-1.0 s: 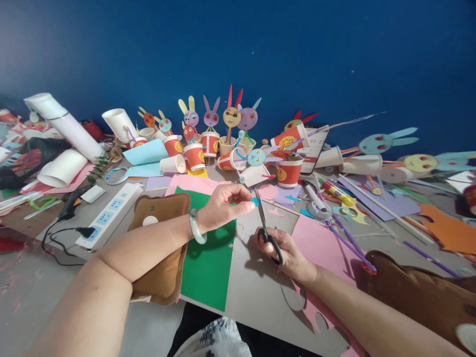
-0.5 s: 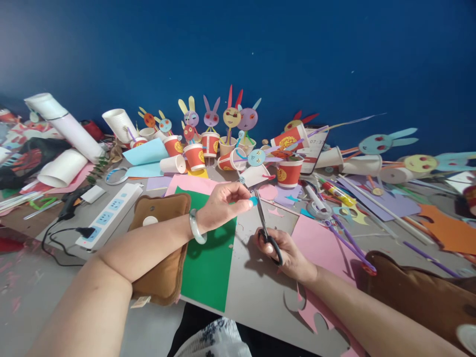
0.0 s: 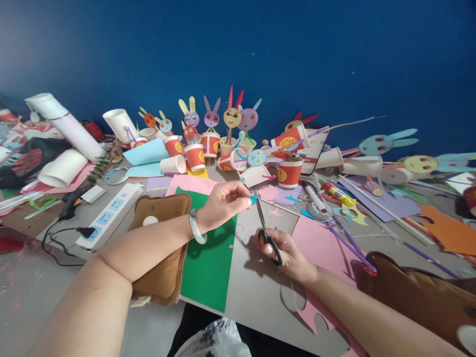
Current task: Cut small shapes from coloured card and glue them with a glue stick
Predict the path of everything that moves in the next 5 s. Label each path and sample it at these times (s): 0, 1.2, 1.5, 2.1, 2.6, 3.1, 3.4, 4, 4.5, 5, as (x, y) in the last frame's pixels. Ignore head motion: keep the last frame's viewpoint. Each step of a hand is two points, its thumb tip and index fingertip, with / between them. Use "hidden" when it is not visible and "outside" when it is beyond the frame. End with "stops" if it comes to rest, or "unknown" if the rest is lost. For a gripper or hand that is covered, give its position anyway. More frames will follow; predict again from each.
black-handled scissors: (264, 226) (264, 225) (264, 226) (264, 226) (264, 227) (263, 227) (262, 227) (264, 223) (265, 224) (277, 215)
small blue card circle: (253, 200) (252, 198) (252, 198) (250, 196) (252, 202) (251, 202) (251, 202) (252, 201) (249, 212) (256, 210)
left hand: (253, 201)/(249, 201) (255, 200)/(249, 200) (252, 200)/(248, 199) (250, 198)/(246, 198) (250, 202)/(246, 203) (250, 202)/(247, 202) (250, 203)/(246, 203) (249, 201)/(247, 201) (248, 212)/(242, 214) (255, 211)/(251, 213)
right hand: (263, 245)/(264, 252) (262, 244)/(263, 251) (262, 244)/(264, 252) (262, 244)/(265, 251) (265, 247)/(264, 252) (263, 247)/(264, 253) (263, 246)/(264, 252) (261, 239)/(262, 248) (262, 239)/(262, 246) (262, 227)/(263, 237)

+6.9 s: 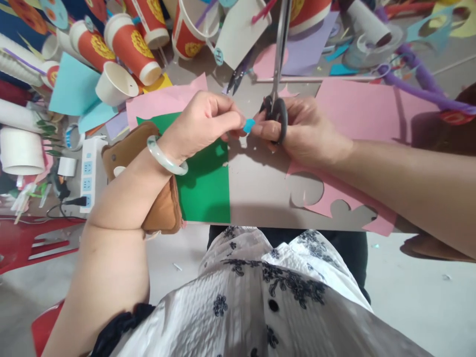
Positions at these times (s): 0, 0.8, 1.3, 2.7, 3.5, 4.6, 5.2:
black-handled scissors: (275, 91) (274, 96) (273, 95) (257, 115) (256, 116) (254, 116) (262, 104)
small blue card circle: (249, 125) (248, 129) (249, 130) (228, 75) (228, 79) (227, 79) (225, 74)
left hand: (242, 119)/(241, 132) (250, 134)/(242, 141) (251, 138)/(244, 138) (233, 76)/(226, 88) (227, 82)/(221, 95) (225, 82)/(221, 94) (227, 74)/(223, 90)
right hand: (246, 125)/(258, 133) (248, 131)/(258, 135) (249, 129)/(256, 133) (260, 138)/(266, 152) (254, 139)/(263, 152) (250, 143)/(262, 153) (255, 121)/(267, 146)

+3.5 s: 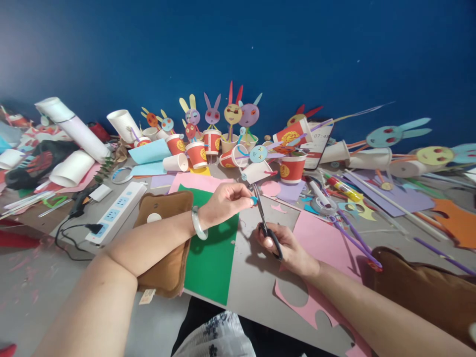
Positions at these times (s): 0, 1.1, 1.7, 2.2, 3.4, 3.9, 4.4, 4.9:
black-handled scissors: (264, 222) (263, 221) (268, 217) (278, 207) (281, 206) (280, 205) (277, 206) (277, 208)
small blue card circle: (254, 200) (254, 200) (254, 198) (259, 221) (258, 210) (260, 220) stops
left hand: (254, 201)/(249, 205) (253, 201)/(249, 204) (255, 199)/(250, 203) (255, 220)/(252, 226) (257, 207)/(254, 213) (257, 217)/(252, 223) (232, 215)/(244, 215) (226, 214)/(246, 204)
right hand: (264, 237)/(264, 245) (261, 238)/(263, 245) (264, 225)/(267, 241) (264, 220)/(263, 225) (265, 216)/(265, 223) (263, 219)/(264, 224) (261, 220)/(263, 226) (259, 220)/(264, 227)

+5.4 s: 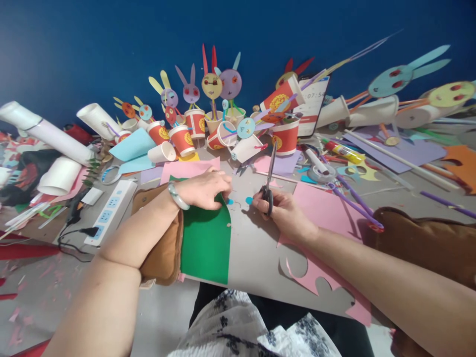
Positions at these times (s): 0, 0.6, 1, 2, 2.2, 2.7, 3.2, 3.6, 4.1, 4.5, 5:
black-handled scissors: (269, 182) (244, 187) (242, 186) (264, 179) (264, 178) (264, 177) (265, 177) (264, 178) (269, 180) stops
small blue card circle: (249, 200) (237, 204) (235, 205) hidden hidden hidden hidden hidden hidden (251, 193) (250, 186)
small blue card circle: (230, 202) (230, 202) (230, 202) (230, 202) (230, 202) (230, 202) (233, 195) (236, 189) (247, 192) (251, 193) (250, 186)
left hand: (220, 203)/(223, 202) (218, 198)/(222, 199) (218, 199)/(222, 201) (230, 194)/(233, 198) (240, 193)/(236, 196) (238, 205)/(239, 202) (241, 197)/(241, 200) (243, 190)/(241, 192) (248, 198)/(249, 192) (248, 191)/(245, 192) (248, 185)/(245, 188)
right hand: (252, 199)/(257, 205) (237, 203)/(248, 209) (241, 203)/(246, 206) (246, 192)/(252, 196) (248, 193)/(252, 196) (249, 194)/(251, 197) (248, 192)/(251, 197) (245, 193)/(248, 197) (251, 193)/(254, 197) stops

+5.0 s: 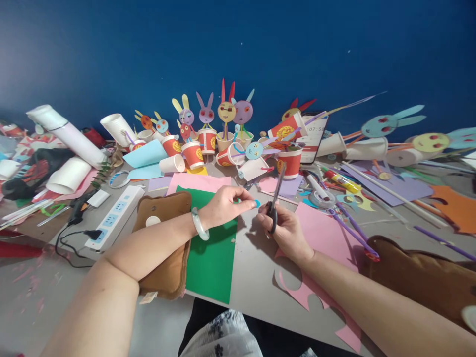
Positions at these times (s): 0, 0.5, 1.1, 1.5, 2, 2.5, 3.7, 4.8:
black-handled scissors: (274, 201) (259, 212) stops
small blue card circle: (257, 204) (252, 187) (254, 190) (254, 191) (254, 191) (254, 191) (249, 190) (250, 191)
small blue card circle: (257, 204) (254, 187) (257, 190) (257, 191) (257, 191) (257, 191) (252, 190) (253, 190)
left hand: (256, 203)/(253, 205) (253, 187)/(248, 192) (255, 189)/(251, 194) (253, 191)/(251, 194) (254, 191)/(250, 195) (253, 191)/(250, 195) (246, 181)/(248, 195) (254, 191)/(247, 194)
right hand: (257, 213)/(262, 217) (255, 229)/(255, 232) (255, 231)/(256, 234) stops

